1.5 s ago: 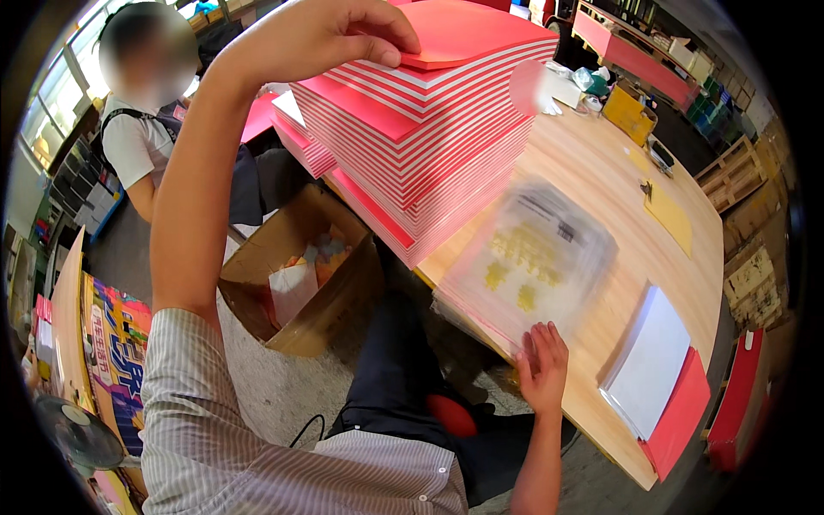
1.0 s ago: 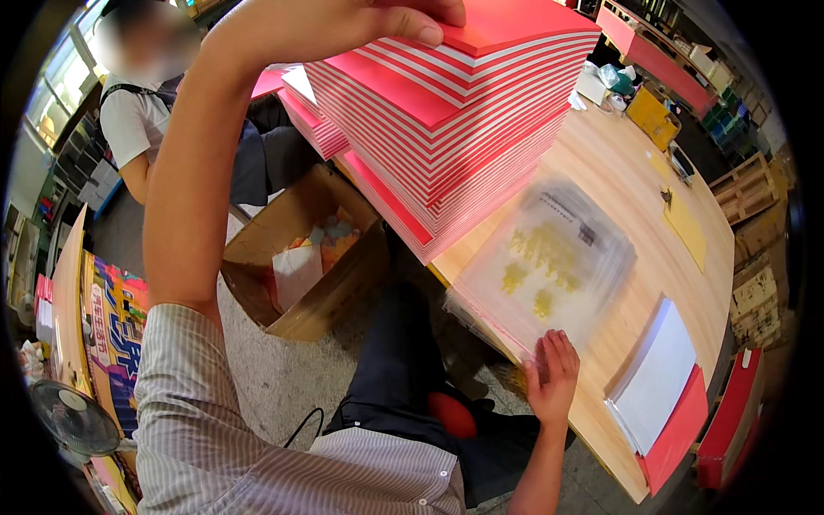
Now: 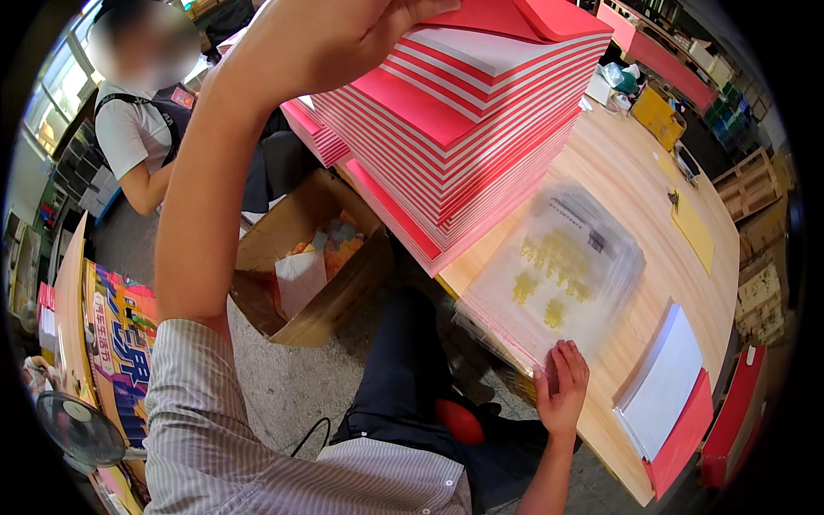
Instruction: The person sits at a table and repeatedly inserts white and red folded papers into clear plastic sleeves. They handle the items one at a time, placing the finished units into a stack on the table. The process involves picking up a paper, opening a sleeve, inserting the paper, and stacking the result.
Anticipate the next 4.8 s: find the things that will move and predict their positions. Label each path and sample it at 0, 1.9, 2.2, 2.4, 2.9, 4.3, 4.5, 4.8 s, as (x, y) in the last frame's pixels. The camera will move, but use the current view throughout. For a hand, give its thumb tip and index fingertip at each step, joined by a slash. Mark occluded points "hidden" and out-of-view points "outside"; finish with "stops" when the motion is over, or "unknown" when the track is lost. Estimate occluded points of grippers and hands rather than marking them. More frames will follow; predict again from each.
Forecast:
red paper bundle: (521, 15) hidden hidden hidden outside outside (640, 506) outside
clear printed plastic sleeve: (556, 273) (556, 273) (553, 279) (555, 291) (557, 304) hidden hidden hidden
right hand: (543, 373)/(556, 353) (547, 340)/(563, 324) (555, 332)/(559, 328) (566, 336)/(568, 335) (568, 375)/(575, 368) outside outside outside

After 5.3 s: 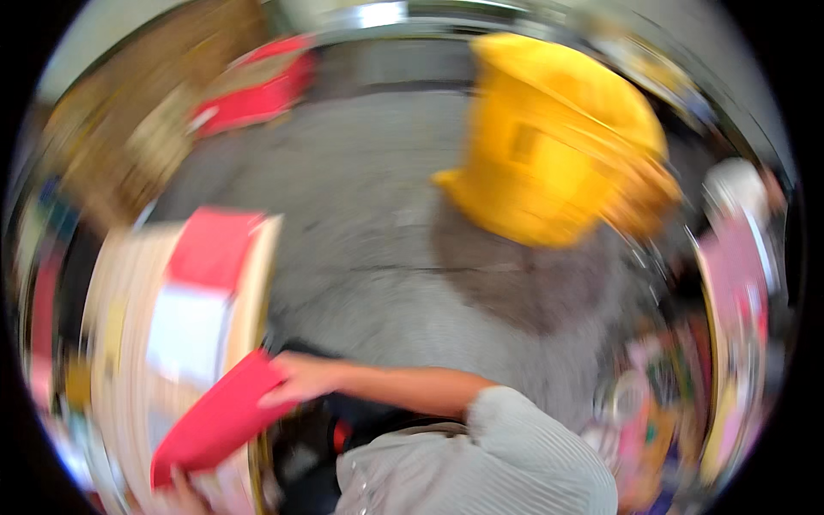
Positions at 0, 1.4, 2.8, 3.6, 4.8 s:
red paper bundle: (221, 416) (210, 429) (318, 374) (332, 394) (315, 392)
left hand: (171, 458)/(162, 450) (203, 468)/(189, 463) (266, 469)/(242, 463) (249, 465)/(241, 458) (267, 463)/(260, 457)
right hand: (268, 403)/(258, 395) (230, 395)/(219, 386) (350, 339)/(340, 335) (356, 355)/(347, 343) (342, 361)/(338, 345)

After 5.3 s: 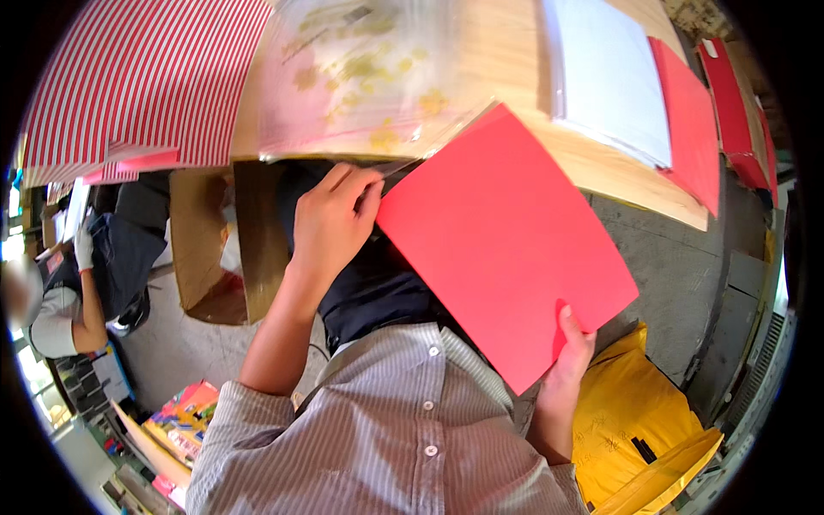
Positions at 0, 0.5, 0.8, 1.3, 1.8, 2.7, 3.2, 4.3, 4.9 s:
red paper bundle: (509, 245) (507, 245) (508, 242) (510, 240) (506, 244) (508, 253) (507, 247) (516, 237) (522, 233)
left hand: (374, 188)/(376, 182) (370, 188)/(371, 177) (368, 193)/(370, 182) (369, 196)/(371, 187) (372, 197)/(374, 188) (376, 206)/(379, 198) (375, 202)/(377, 191) (393, 235)/(353, 200) (402, 233)/(389, 189)

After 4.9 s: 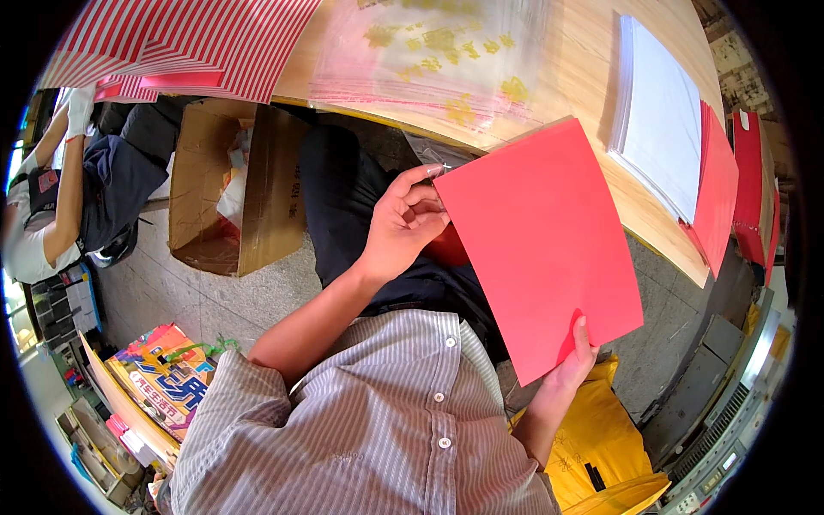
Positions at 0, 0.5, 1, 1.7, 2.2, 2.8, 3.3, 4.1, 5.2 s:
red paper bundle: (546, 245) (547, 246) (546, 247) (548, 245) (528, 240) (522, 241) (516, 252) (529, 242) (527, 229)
clear printed plastic sleeve: (451, 67) (452, 67) (452, 66) (457, 66) (451, 54) (434, 53) (426, 64) (461, 80) (476, 73)
left hand: (441, 217)/(438, 170) (442, 211)/(443, 168) (443, 210)/(446, 170) (441, 207)/(442, 174) (445, 191)/(445, 167) (467, 197)/(472, 184) (499, 218)/(508, 211) (494, 240)/(501, 231) (497, 242)/(518, 240)
right hand: (579, 318)/(591, 300) (581, 318)/(594, 300) (582, 319)/(593, 300) (580, 319)/(593, 301) (567, 313)/(578, 295) (563, 313)/(568, 292) (560, 327)/(567, 304) (567, 320)/(574, 297) (550, 327)/(557, 311)

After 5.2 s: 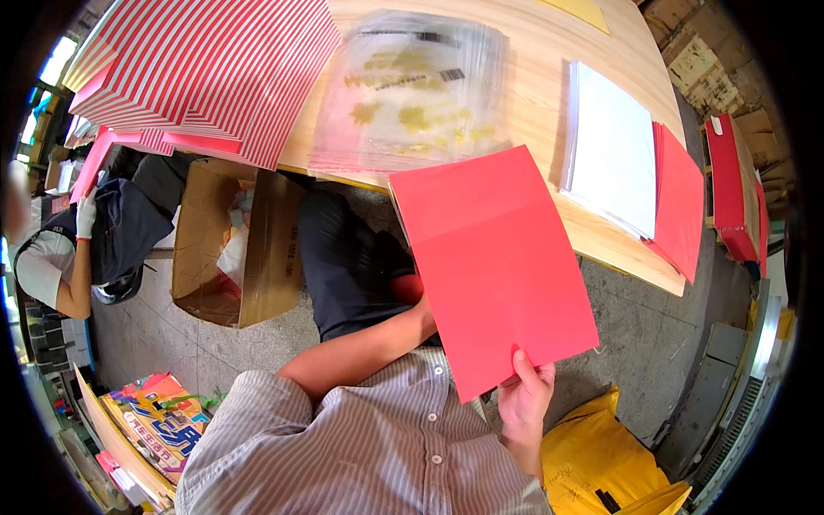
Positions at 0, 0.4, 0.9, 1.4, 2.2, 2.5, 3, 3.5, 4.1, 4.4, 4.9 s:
red paper bundle: (493, 268) (496, 234) (487, 225) (487, 226) (499, 173) (498, 158) (492, 155) (492, 141) (488, 127) (478, 134) (478, 137)
clear printed plastic sleeve: (443, 139) (467, 153) (471, 171) (478, 183) (496, 166) (497, 158) (491, 158) (491, 145) (488, 131) (478, 139) (477, 143)
left hand: (470, 284)/(490, 281) (486, 289)/(499, 287) (483, 282)/(495, 279) (479, 280)/(489, 275) (474, 266)/(484, 257) (469, 253)/(486, 242) (475, 240)/(488, 237) (476, 234)/(484, 229) (467, 215)/(479, 218) (462, 212)/(477, 212) (454, 218)/(467, 226)
right hand: (522, 350)/(527, 336) (515, 320)/(520, 303) (511, 309)/(507, 296) (506, 313)/(504, 304) (510, 263)/(509, 249) (508, 237)/(508, 223) (498, 234)/(506, 213) (498, 222)/(510, 199) (491, 200)/(505, 181) (506, 203)/(488, 189) (531, 245)/(502, 228)

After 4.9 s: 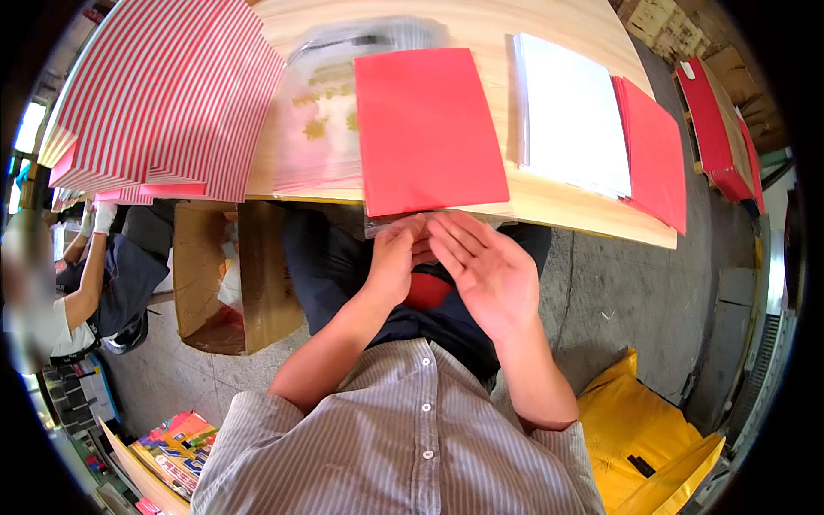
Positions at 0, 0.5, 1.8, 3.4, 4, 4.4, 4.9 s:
left hand: (416, 214)/(433, 219) (488, 241)/(492, 229) (490, 235)/(495, 235) (195, 320)/(178, 312) (195, 326)/(191, 326) (238, 304)/(222, 276) (389, 229)/(395, 214)
right hand: (492, 226)/(462, 215) (510, 222)/(502, 220) (509, 220)/(497, 226) (543, 232)/(533, 224) (560, 231)/(561, 225) (504, 255)/(517, 220) (495, 214)/(494, 204)

